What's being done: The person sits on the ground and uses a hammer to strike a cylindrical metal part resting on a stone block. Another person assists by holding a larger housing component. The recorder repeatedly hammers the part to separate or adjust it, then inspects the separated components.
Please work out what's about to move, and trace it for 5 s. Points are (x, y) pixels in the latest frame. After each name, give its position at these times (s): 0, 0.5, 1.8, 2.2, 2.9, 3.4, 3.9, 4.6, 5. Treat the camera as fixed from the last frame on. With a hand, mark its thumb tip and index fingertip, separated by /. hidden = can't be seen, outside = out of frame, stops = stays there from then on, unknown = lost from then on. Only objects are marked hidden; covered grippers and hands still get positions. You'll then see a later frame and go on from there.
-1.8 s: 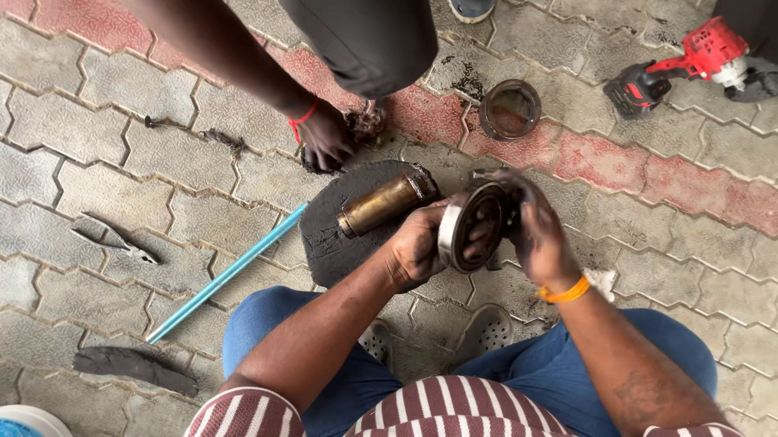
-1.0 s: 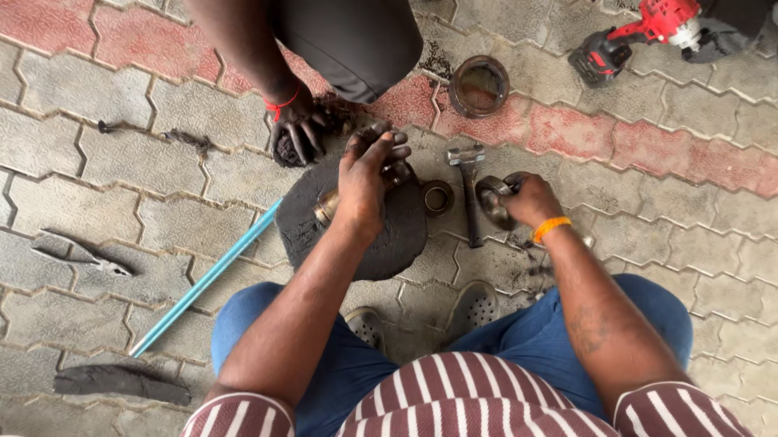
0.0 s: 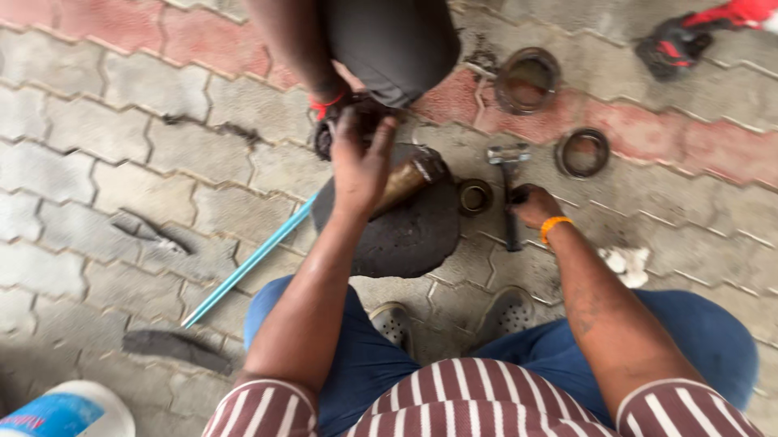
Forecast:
greasy wad of cotton waste rag: (334, 131) (334, 131) (334, 131) (334, 131) (334, 131) (334, 131) (334, 131) (245, 157) (252, 158)
left hand: (392, 122)/(381, 113) (415, 154)/(390, 150) (409, 164)/(387, 156) (411, 165)/(391, 159) (410, 163)/(393, 157) (421, 150)/(401, 145) (427, 116)/(395, 102) (302, 127)/(280, 119) (297, 159)/(274, 153)
right hand: (500, 202)/(502, 192) (488, 143)/(482, 141) (466, 111)/(458, 117) (446, 115)/(437, 118) (501, 93)/(488, 100) (473, 105)/(455, 108) (518, 173)/(508, 163) (504, 199)/(495, 191) (510, 205)/(503, 198)

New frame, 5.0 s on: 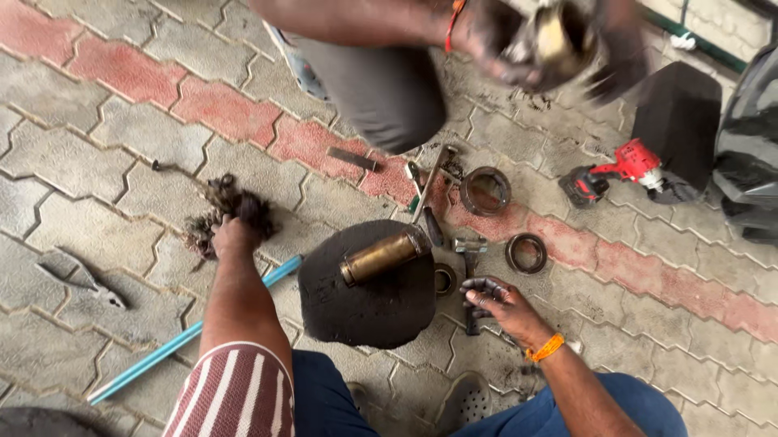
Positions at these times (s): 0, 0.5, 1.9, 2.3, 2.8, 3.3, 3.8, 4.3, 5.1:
greasy wad of cotton waste rag: (231, 216) (238, 201) (520, 240) (491, 261) (479, 266) (479, 267) (515, 248) (541, 256) (556, 230)
left hand: (266, 227)/(243, 218) (211, 181)/(211, 180) (502, 249)/(482, 216) (411, 151)/(362, 97) (364, 106)/(345, 48) (392, 114)/(397, 61) (391, 139)/(457, 120) (496, 242)/(522, 239) (536, 267)/(526, 234)
right hand: (471, 294)/(464, 288) (467, 286)/(459, 278) (508, 239)/(503, 232) (487, 249)/(484, 245) (472, 262)/(466, 257) (474, 257)/(467, 252) (564, 233)/(515, 216) (513, 248)/(519, 232) (573, 216)/(549, 209)

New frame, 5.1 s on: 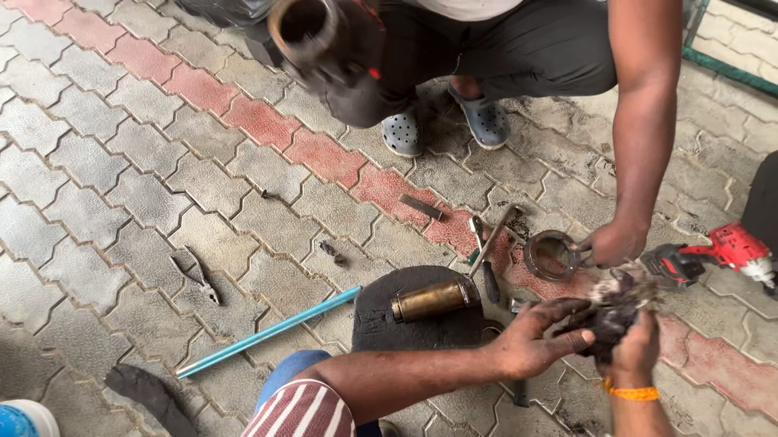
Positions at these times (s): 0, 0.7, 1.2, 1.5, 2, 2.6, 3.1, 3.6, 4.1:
greasy wad of cotton waste rag: (617, 308) (556, 303) (544, 295) (557, 309) (559, 297) (540, 306) (569, 307) (551, 315) (526, 315)
left hand: (591, 344)/(586, 307) (563, 335)/(547, 318) (551, 332)/(534, 263) (541, 316)/(554, 286) (543, 333)/(542, 283) (538, 304)/(548, 292) (523, 308)/(540, 287) (455, 261)/(515, 261) (507, 355)/(513, 327)
right hand: (649, 297)/(621, 286) (566, 299)/(564, 286) (540, 289)/(550, 266) (550, 289)/(565, 270) (577, 279)/(577, 270) (530, 309)/(537, 288) (597, 298)/(595, 286) (573, 301)/(567, 287) (518, 301)/(521, 312)

